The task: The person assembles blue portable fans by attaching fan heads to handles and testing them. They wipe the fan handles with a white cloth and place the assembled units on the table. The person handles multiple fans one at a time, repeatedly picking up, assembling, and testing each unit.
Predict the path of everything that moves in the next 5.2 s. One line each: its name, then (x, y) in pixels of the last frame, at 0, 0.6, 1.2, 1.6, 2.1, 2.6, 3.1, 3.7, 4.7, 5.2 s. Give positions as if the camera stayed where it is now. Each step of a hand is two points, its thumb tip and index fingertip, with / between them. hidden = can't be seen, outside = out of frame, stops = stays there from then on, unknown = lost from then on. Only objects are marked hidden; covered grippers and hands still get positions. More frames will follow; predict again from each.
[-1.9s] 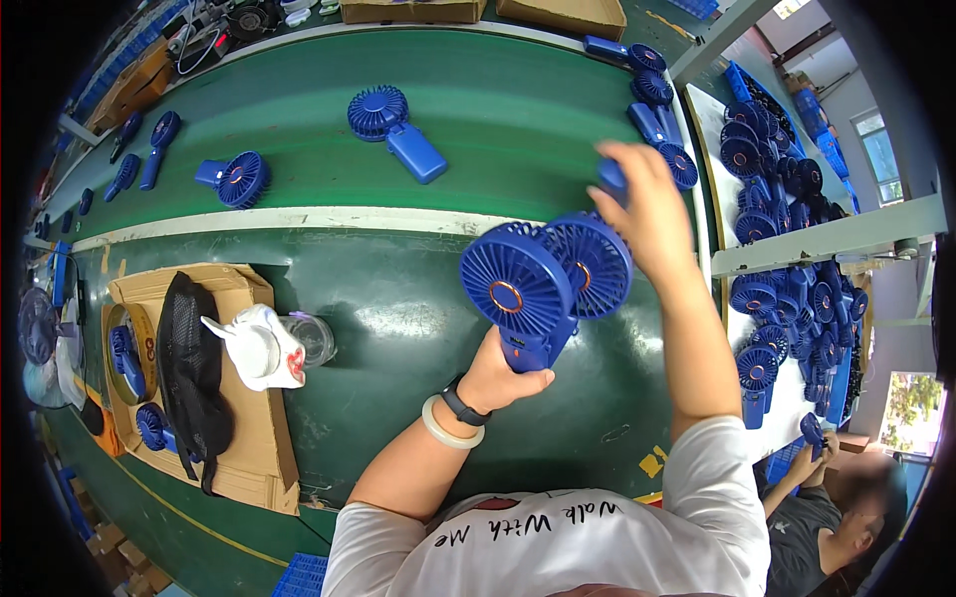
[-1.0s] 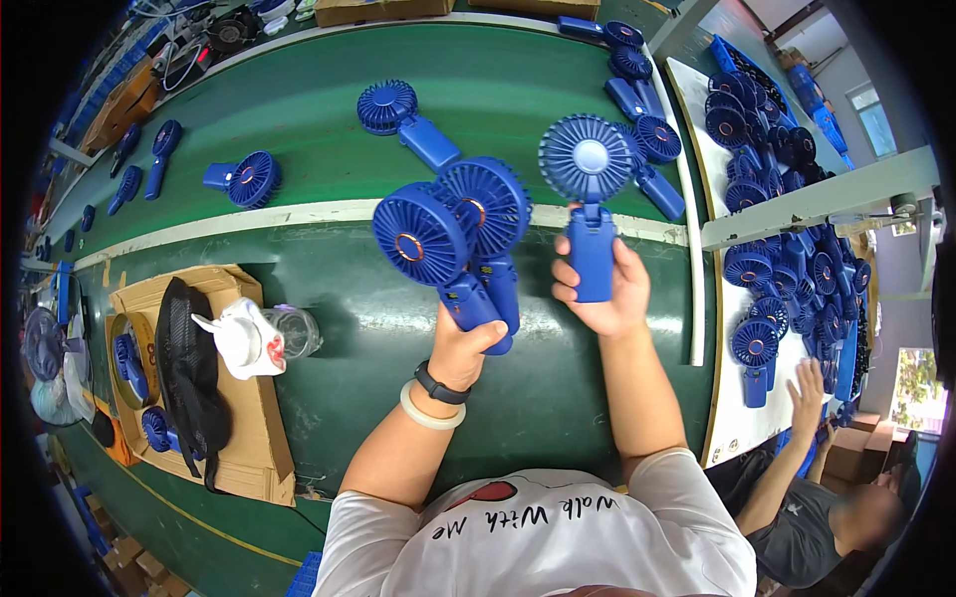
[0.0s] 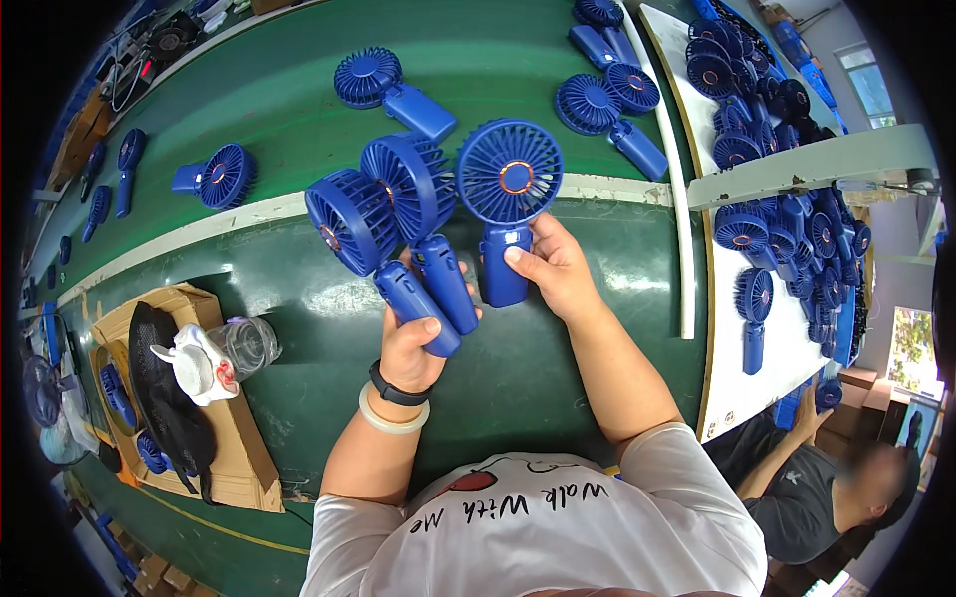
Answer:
pair of blue portable fans: (396, 234) (393, 235) (428, 251) (618, 254) (701, 314) (790, 325) (777, 260) (767, 251) stops
blue portable fan: (508, 206) (511, 205) (503, 174) (705, 311) (769, 385) (817, 343) (804, 273) (800, 252) stops
blue portable fan: (605, 119) (605, 119) (605, 119) (605, 119) (605, 119) (605, 119) (605, 119) (605, 119) (509, 237) (492, 240)
left hand: (436, 322)/(423, 242) (452, 321)/(428, 246) (495, 334)/(470, 266) (496, 328)/(466, 243) (484, 309)/(476, 262) (489, 310)/(487, 270) (492, 314)/(492, 277) (487, 318)/(488, 284) (498, 323)/(500, 273) (440, 285)/(505, 278)
right hand: (507, 251)/(501, 214) (502, 252)/(502, 206) (490, 277)/(488, 207) (701, 335)/(622, 272) (745, 392)/(706, 332) (819, 336)/(797, 312) (802, 288)/(791, 285) (630, 233)/(634, 205) (481, 298)/(509, 233) (519, 264)/(498, 260)

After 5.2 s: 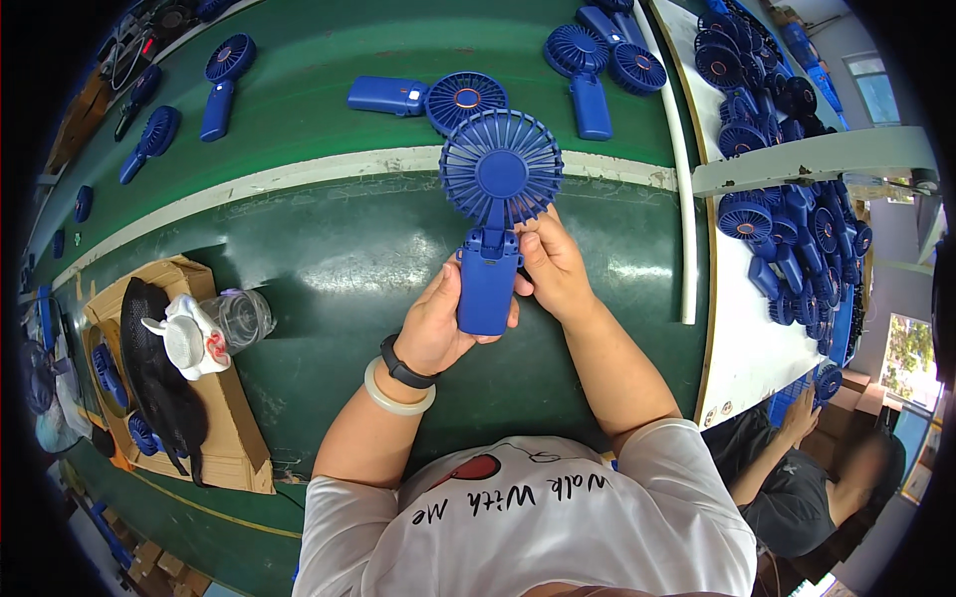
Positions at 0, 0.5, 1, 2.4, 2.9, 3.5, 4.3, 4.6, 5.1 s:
blue portable fan: (496, 212) (451, 223) (440, 215) (435, 217) (422, 211) (428, 230) (418, 236) (408, 231) (407, 237)
blue portable fan: (438, 101) (438, 101) (464, 95) (559, 157) (543, 191) (528, 187) (455, 221) stops
blue portable fan: (581, 73) (581, 73) (581, 73) (581, 73) (581, 73) (581, 73) (581, 73) (607, 86) (570, 155)
left hand: (442, 256)/(508, 251) (490, 271)/(471, 231) (456, 257)/(448, 215) (458, 257)/(457, 220) (484, 282)/(456, 231) (483, 293)/(472, 254) (413, 267)/(453, 245) (400, 258)/(446, 246) (407, 260)/(456, 225)
right hand: (524, 236)/(502, 233) (518, 210)/(515, 196) (442, 92)/(447, 48) (610, 189)/(544, 166) (556, 225)/(530, 200) (531, 233)/(523, 195) (551, 171)/(567, 119) (612, 135)/(630, 102) (610, 212)/(548, 187)

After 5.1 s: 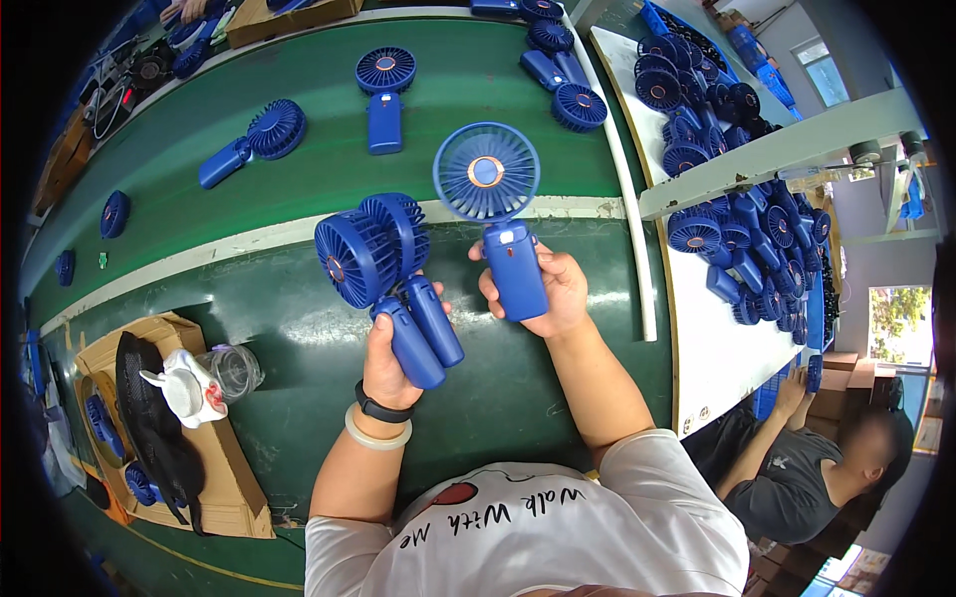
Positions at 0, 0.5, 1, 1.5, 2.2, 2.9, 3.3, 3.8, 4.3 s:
blue portable fan: (375, 293) (378, 298) (386, 319) (588, 312) (727, 287) (741, 291) stops
blue portable fan: (412, 273) (416, 268) (413, 275) (613, 308) (717, 305) (727, 301) stops
blue portable fan: (497, 213) (500, 225) (490, 223) (650, 319) (706, 338) (717, 310) stops
blue portable fan: (258, 139) (258, 139) (258, 139) (258, 139) (258, 139) (258, 139) (258, 139) (381, 130) (463, 278)
left hand: (376, 313)/(419, 277) (399, 329)/(416, 280) (419, 346)/(413, 273) (473, 381)/(490, 311) (476, 362)/(481, 321) (473, 338)/(477, 321) (476, 341)/(480, 318) (479, 340)/(460, 301) (426, 307)/(461, 291)
right hand: (553, 251)/(495, 235) (486, 268)/(479, 238) (478, 271)/(473, 232) (666, 355)/(583, 320) (677, 383)/(686, 318) (725, 321)/(755, 311) (469, 211)/(476, 167) (430, 157)/(453, 93) (509, 289)/(527, 203)

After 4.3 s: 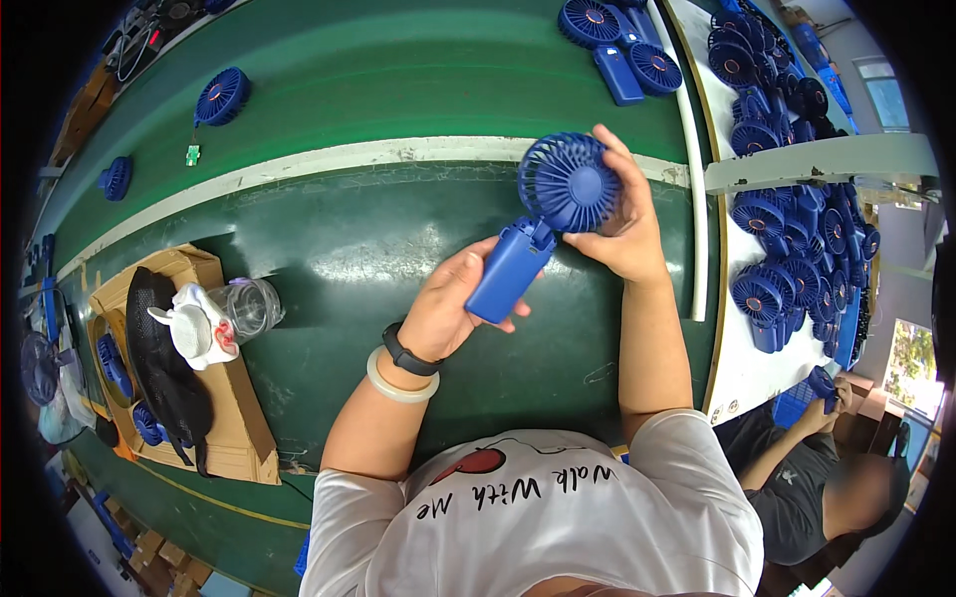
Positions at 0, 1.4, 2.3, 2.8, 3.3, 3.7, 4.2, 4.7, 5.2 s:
blue portable fan: (547, 218) (519, 218) (466, 198) (460, 201) (495, 205) (468, 217) stops
left hand: (475, 251)/(512, 238) (468, 250)/(520, 247) (412, 236)/(461, 210) (416, 237)/(460, 218) (438, 264)/(480, 223) (482, 253)/(471, 218) (483, 247)/(469, 208) (481, 251)/(467, 208) (485, 255)/(467, 207)
right hand: (567, 242)/(599, 151) (523, 245)/(515, 181) (545, 190)/(510, 176) (548, 187)/(506, 179) (549, 185)/(505, 181) (553, 188)/(511, 182) (542, 197)/(514, 184) (533, 203)/(510, 187) (529, 208)/(509, 188)

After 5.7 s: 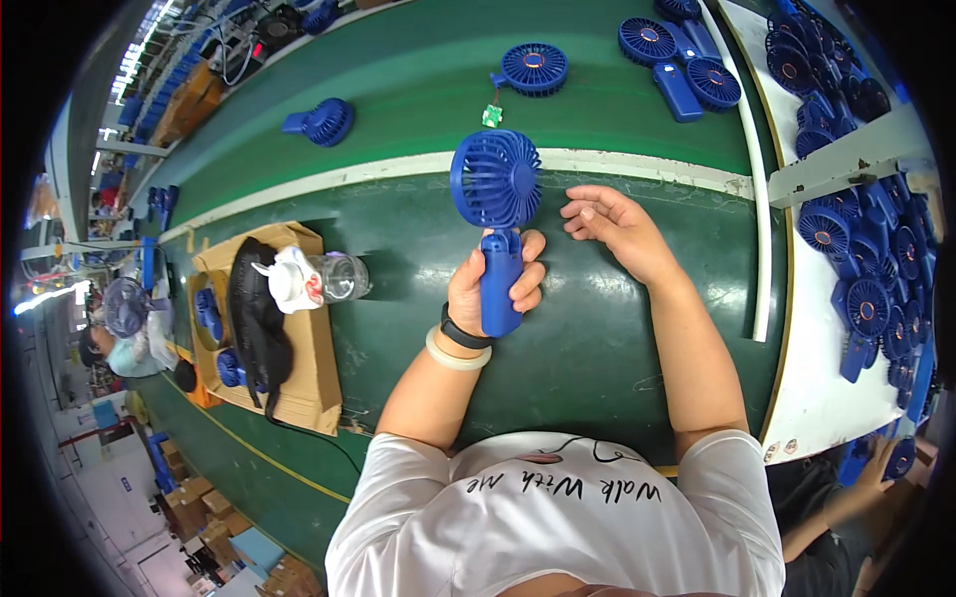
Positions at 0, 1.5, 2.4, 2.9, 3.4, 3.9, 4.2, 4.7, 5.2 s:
blue portable fan: (497, 221) (256, 206) (340, 178) (345, 189) (353, 221) (332, 231) stops
blue fan with broken grille: (208, 313) (208, 313) (208, 313) (208, 313) (208, 313) (207, 317) (207, 312) (174, 296) (237, 258)
clear bottle with white cloth: (311, 279) (311, 279) (311, 279) (311, 279) (311, 279) (311, 279) (311, 279) (302, 268) (349, 287)
left hand: (464, 249)/(520, 227) (269, 187)/(276, 199) (303, 173)/(258, 134) (324, 214)/(309, 165) (335, 218)/(339, 177) (192, 312)/(199, 325) (214, 304)/(219, 309) (213, 367)/(217, 286) (245, 321)/(277, 274)
right hand: (582, 211)/(567, 195) (596, 209)/(582, 191) (597, 209)/(582, 193) (597, 212)/(584, 192) (605, 203)/(594, 185) (601, 207)/(590, 189) (576, 207)/(571, 185) (322, 303)/(310, 217) (378, 317)/(360, 265)

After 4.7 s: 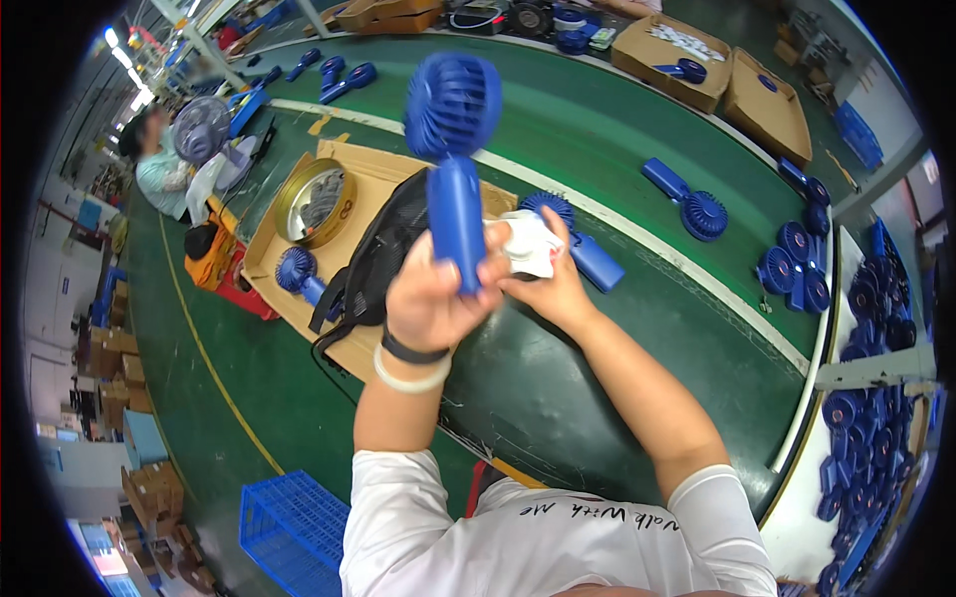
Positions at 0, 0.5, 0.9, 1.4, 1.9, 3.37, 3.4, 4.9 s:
blue fan with broken grille: (454, 161) (545, 197) (582, 232) (633, 240) (687, 265) (700, 263) (700, 262) (668, 218)
clear bottle with white cloth: (527, 245) (623, 299) (679, 317) (653, 381) (699, 410) stops
left hand: (448, 272)/(488, 197) (502, 255)/(559, 240) (559, 300)/(570, 248) (577, 290)/(646, 282) (665, 329)/(680, 296) (672, 322)/(702, 302) (668, 318)/(704, 304) (623, 259)/(659, 253)
right hand: (500, 284)/(545, 207) (596, 333)/(608, 284) (647, 315)/(651, 281) (637, 408)/(654, 359) (656, 388)/(658, 384) (687, 373)/(682, 371) (690, 375)/(682, 375) (743, 326)/(738, 313)

